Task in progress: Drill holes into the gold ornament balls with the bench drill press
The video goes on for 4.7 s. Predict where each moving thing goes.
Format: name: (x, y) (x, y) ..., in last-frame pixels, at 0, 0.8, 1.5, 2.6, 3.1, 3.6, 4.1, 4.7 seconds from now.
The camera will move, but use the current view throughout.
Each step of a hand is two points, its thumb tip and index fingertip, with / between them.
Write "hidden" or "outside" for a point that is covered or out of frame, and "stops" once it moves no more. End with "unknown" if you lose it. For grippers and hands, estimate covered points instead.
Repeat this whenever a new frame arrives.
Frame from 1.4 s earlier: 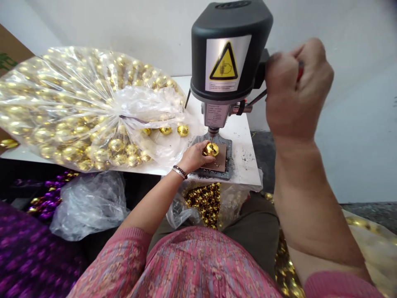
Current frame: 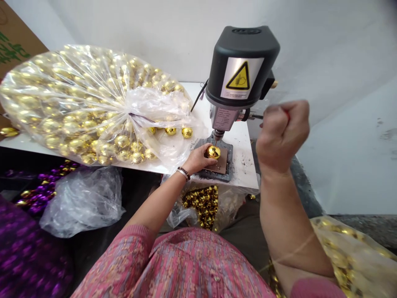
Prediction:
drill press feed lever with red knob: (268, 119) (273, 112) (272, 113) hidden hidden (265, 99) (268, 126) (259, 135)
gold ornament ball: hidden hidden (200, 152) (211, 152) (208, 150) (213, 152) stops
left hand: (216, 162)/(214, 148) (187, 131)/(188, 134) (204, 159)/(201, 145) (214, 157)/(213, 149) (212, 152)/(212, 149) (216, 159)/(214, 145) (217, 160)/(217, 149) (217, 160)/(216, 151)
right hand: (268, 111)/(262, 118) (272, 99)/(268, 110) (271, 99)/(271, 110) unknown

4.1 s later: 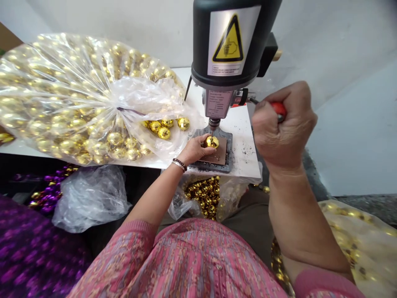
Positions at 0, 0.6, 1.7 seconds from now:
drill press feed lever with red knob: (268, 108) (258, 121) (257, 123)
right hand: (257, 105)/(264, 112) (250, 123)/(245, 125) (253, 126)/(250, 126)

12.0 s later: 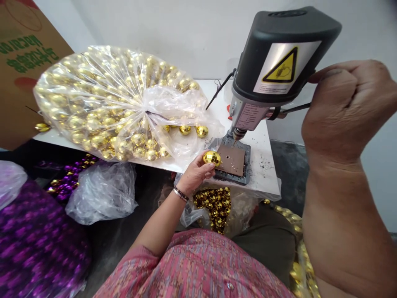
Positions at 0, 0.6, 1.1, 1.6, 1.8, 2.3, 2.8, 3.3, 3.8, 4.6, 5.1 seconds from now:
drill press feed lever with red knob: (305, 106) (306, 103) (304, 103) (302, 103) (302, 103) (299, 104) (306, 117) (293, 130) (290, 135) (308, 101) (308, 102)
gold ornament ball: (212, 159) (211, 155) (210, 164) (217, 153) (222, 146) (229, 150) (230, 151) (231, 152) (231, 152) (215, 166) (216, 178)
left hand: (217, 164)/(213, 150) (210, 150)/(212, 154) (212, 163)/(209, 151) (221, 154)/(219, 146) (226, 149)/(225, 145) (228, 158)/(230, 145) (230, 161)/(231, 146) (231, 162)/(232, 149) (233, 163)/(233, 151) (216, 169)/(220, 158) (213, 182)/(221, 167)
right hand: (329, 73)/(300, 76) (328, 62)/(302, 69) unknown

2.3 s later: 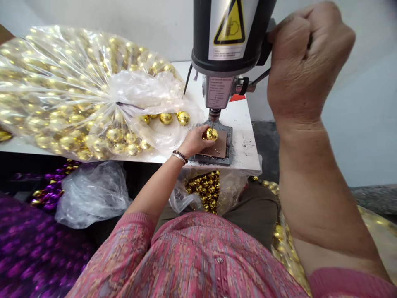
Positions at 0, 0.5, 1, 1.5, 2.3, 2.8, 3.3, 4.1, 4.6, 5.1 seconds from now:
drill press feed lever with red knob: (265, 74) (270, 86) (260, 103) (259, 109) (275, 71) (274, 72) (270, 76) hidden hidden hidden
gold ornament ball: (211, 134) (213, 135) (214, 136) (214, 136) (198, 150) (200, 162) hidden hidden hidden hidden
gold ornament ball: (183, 118) (183, 118) (183, 118) (183, 118) (183, 118) (183, 118) (182, 118) (199, 134) (209, 134) (211, 136)
left hand: (211, 142)/(212, 129) (213, 145)/(214, 130) (215, 146)/(215, 133) (216, 146)/(216, 135) (196, 154)/(203, 143) (196, 167)/(204, 152) (184, 120)/(182, 118) (202, 136)/(202, 133) (212, 140)/(209, 133) (213, 145)/(210, 130)
right hand: (284, 14)/(264, 40) (279, 72)/(254, 67) (258, 103)/(250, 90) (255, 115)/(247, 102) (307, 17)/(270, 52) (299, 19)/(269, 46) (289, 34)/(263, 48) unknown

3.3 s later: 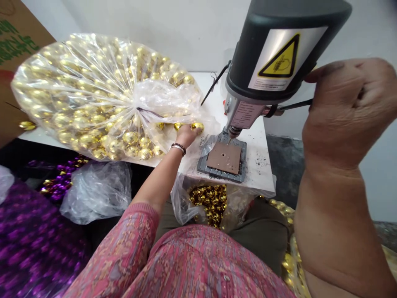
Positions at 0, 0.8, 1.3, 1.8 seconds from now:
gold ornament ball: (197, 127) (213, 147) (223, 147) (225, 149)
left hand: (198, 129)/(196, 127) (216, 149)/(216, 145) (225, 153)/(222, 145) (225, 159)/(224, 142)

